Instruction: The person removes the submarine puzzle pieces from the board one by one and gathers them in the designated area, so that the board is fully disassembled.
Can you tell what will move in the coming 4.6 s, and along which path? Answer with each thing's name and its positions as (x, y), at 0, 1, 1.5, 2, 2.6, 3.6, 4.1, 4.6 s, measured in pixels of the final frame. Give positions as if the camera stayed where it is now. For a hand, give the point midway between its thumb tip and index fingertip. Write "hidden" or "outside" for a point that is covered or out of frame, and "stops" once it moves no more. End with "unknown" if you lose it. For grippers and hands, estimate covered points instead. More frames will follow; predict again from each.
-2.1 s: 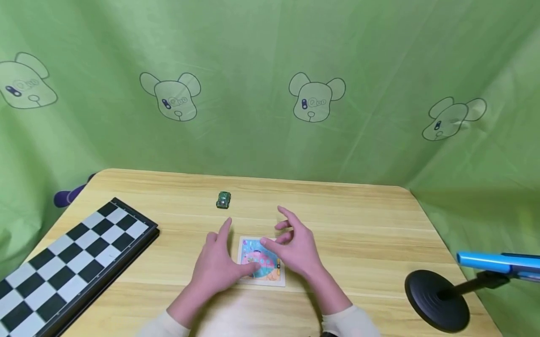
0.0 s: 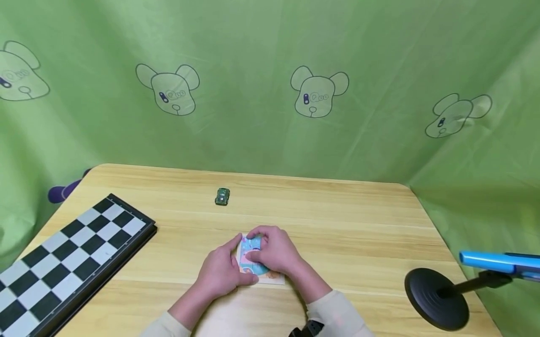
blue and purple corner puzzle piece: (248, 243) (248, 241) (248, 243) (249, 244) (251, 243) (252, 245) (267, 244) (291, 239)
right hand: (260, 246) (262, 244) (263, 245) (263, 246) (266, 246) (268, 245) (284, 244) (307, 240)

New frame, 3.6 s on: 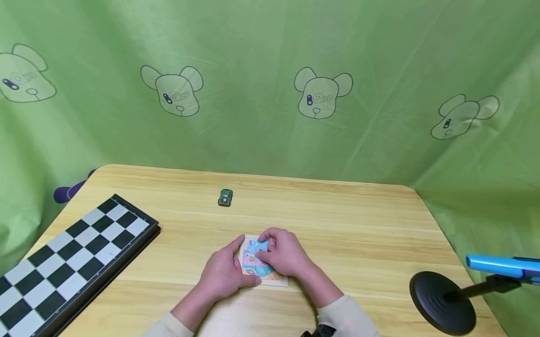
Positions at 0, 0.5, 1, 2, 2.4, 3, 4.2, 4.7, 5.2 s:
blue and purple corner puzzle piece: (255, 246) (270, 246) (294, 240) (298, 238) stops
right hand: (271, 247) (287, 246) (311, 242) (315, 238) (300, 243) (275, 246) (269, 250) (269, 251) (278, 247)

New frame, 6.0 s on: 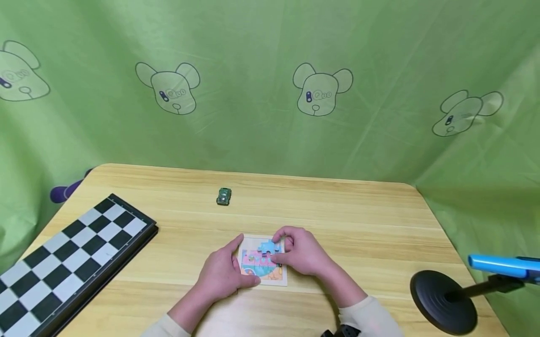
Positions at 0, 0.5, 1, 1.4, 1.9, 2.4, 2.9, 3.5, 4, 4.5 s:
light blue edge puzzle piece: (267, 247) (295, 241) (312, 238) (316, 237) stops
right hand: (286, 250) (312, 244) (329, 240) (333, 238) (333, 238) (320, 242) (292, 252) (283, 254) stops

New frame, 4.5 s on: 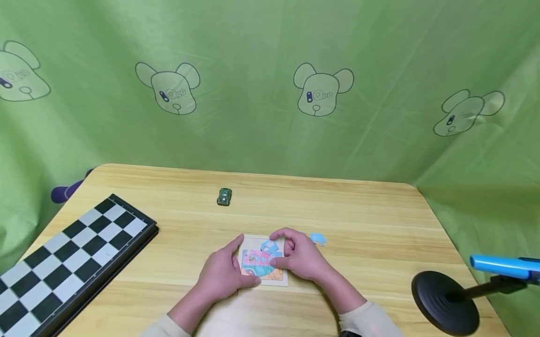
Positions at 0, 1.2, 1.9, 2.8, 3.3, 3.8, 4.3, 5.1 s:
pale blue corner puzzle piece: (272, 247) (272, 250) (268, 252) (285, 252) (319, 246) (334, 242) stops
right hand: (283, 250) (285, 253) (281, 255) (301, 253) (333, 247) (348, 242) (350, 242) (349, 238)

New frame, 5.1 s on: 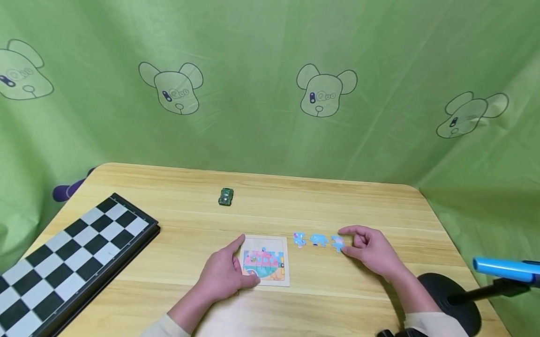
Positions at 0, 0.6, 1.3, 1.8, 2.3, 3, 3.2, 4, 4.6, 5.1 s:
pink and blue edge puzzle piece: (251, 256) (251, 256) (251, 256) (251, 256) (251, 257) (250, 257) (251, 258) (270, 256) (298, 255) (300, 255)
right hand: (351, 239) (312, 245) (270, 253) (267, 257) (268, 257) (268, 257) (266, 258) (285, 257) (312, 256) (315, 257)

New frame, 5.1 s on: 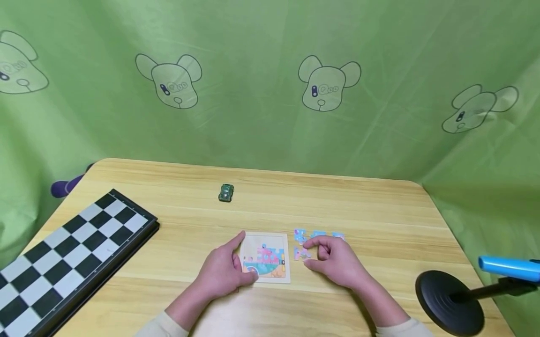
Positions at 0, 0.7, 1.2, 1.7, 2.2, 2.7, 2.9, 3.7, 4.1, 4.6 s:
pink puzzle piece with tabs: (265, 255) (265, 255) (265, 255) (264, 255) (263, 257) (263, 258) (263, 257) (302, 255) (317, 254) (321, 257)
right hand: (316, 254) (284, 255) (277, 256) (278, 257) (277, 260) (277, 260) (277, 259) (317, 255) (333, 255) (337, 258)

